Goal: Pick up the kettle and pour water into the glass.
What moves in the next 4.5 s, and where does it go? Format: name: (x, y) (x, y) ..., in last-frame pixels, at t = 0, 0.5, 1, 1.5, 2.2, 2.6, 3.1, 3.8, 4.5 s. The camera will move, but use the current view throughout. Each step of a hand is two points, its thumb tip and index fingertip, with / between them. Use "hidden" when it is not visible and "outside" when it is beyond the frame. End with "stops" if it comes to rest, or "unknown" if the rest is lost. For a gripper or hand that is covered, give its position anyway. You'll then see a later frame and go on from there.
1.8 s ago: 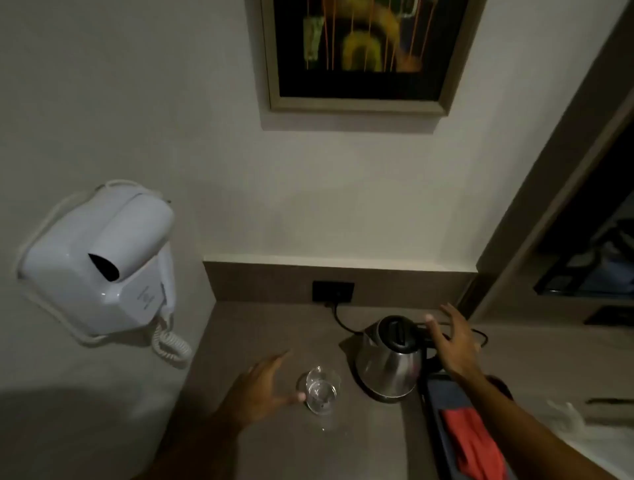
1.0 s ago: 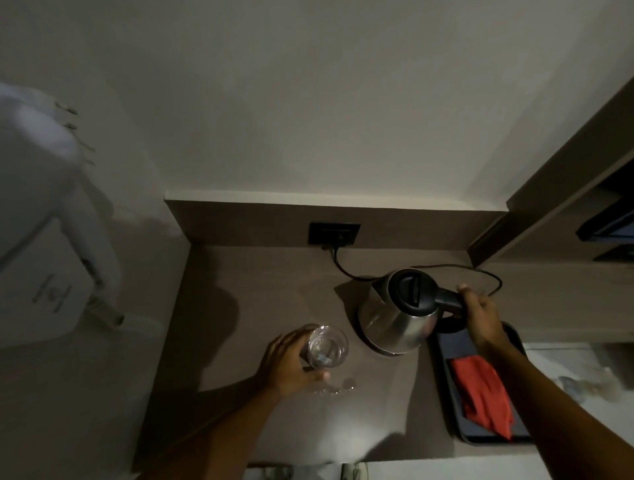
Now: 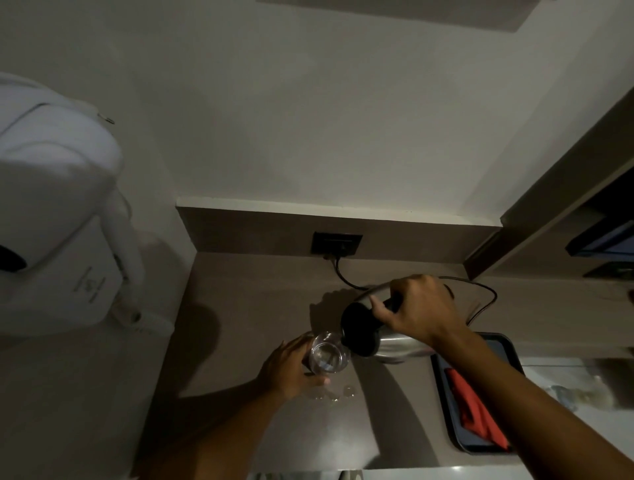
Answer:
stainless steel electric kettle: (391, 327) (396, 327) (403, 334) (412, 331) (417, 321) (416, 323) (412, 325) stops
right hand: (371, 296)/(400, 310) (367, 295)/(397, 311) (368, 296)/(406, 313) (373, 288)/(418, 303) (367, 270)/(415, 281) (362, 274)/(411, 284) (356, 275)/(402, 285) (351, 271)/(394, 280) (351, 269)/(390, 280)

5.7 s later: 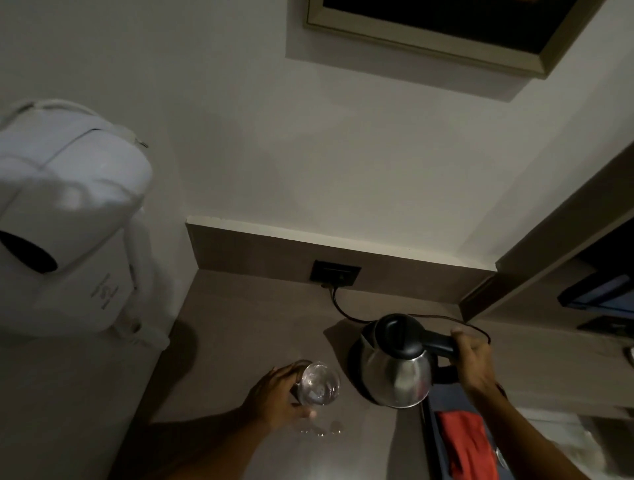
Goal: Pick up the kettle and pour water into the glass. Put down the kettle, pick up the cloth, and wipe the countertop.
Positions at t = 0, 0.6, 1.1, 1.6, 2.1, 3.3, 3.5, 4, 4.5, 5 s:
red cloth: (469, 445) (469, 445) (469, 445) (464, 428) (465, 434) (369, 418) (355, 425) (271, 414) (351, 414) (273, 409)
left hand: (317, 419)/(314, 365) (320, 422)/(319, 367) (321, 418)/(315, 366) (319, 421)/(316, 369) (310, 425)/(303, 373) (253, 413)/(244, 374) (252, 413)/(243, 375) (241, 411)/(242, 373) stops
right hand: (455, 331)/(446, 356) (457, 333)/(443, 346) (462, 326)/(442, 334) (443, 438)/(461, 414) (447, 457)/(469, 424) (357, 459)/(370, 419) (339, 463)/(353, 425) (247, 445)/(271, 414) (329, 451)/(348, 415) (254, 442)/(275, 410)

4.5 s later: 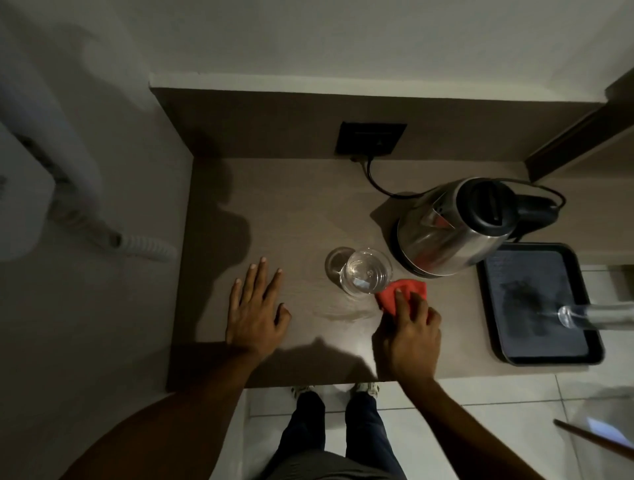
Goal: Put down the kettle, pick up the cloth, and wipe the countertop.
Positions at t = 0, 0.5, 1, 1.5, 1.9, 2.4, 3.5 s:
red cloth: (402, 296) (317, 300) (387, 311) (339, 316) (399, 303) (309, 299) (310, 305)
right hand: (380, 330)/(398, 297) (303, 332)/(318, 300) (365, 347)/(384, 313) (331, 359)/(341, 317) (380, 338)/(397, 302) (295, 331)/(309, 299) (296, 336)/(310, 305)

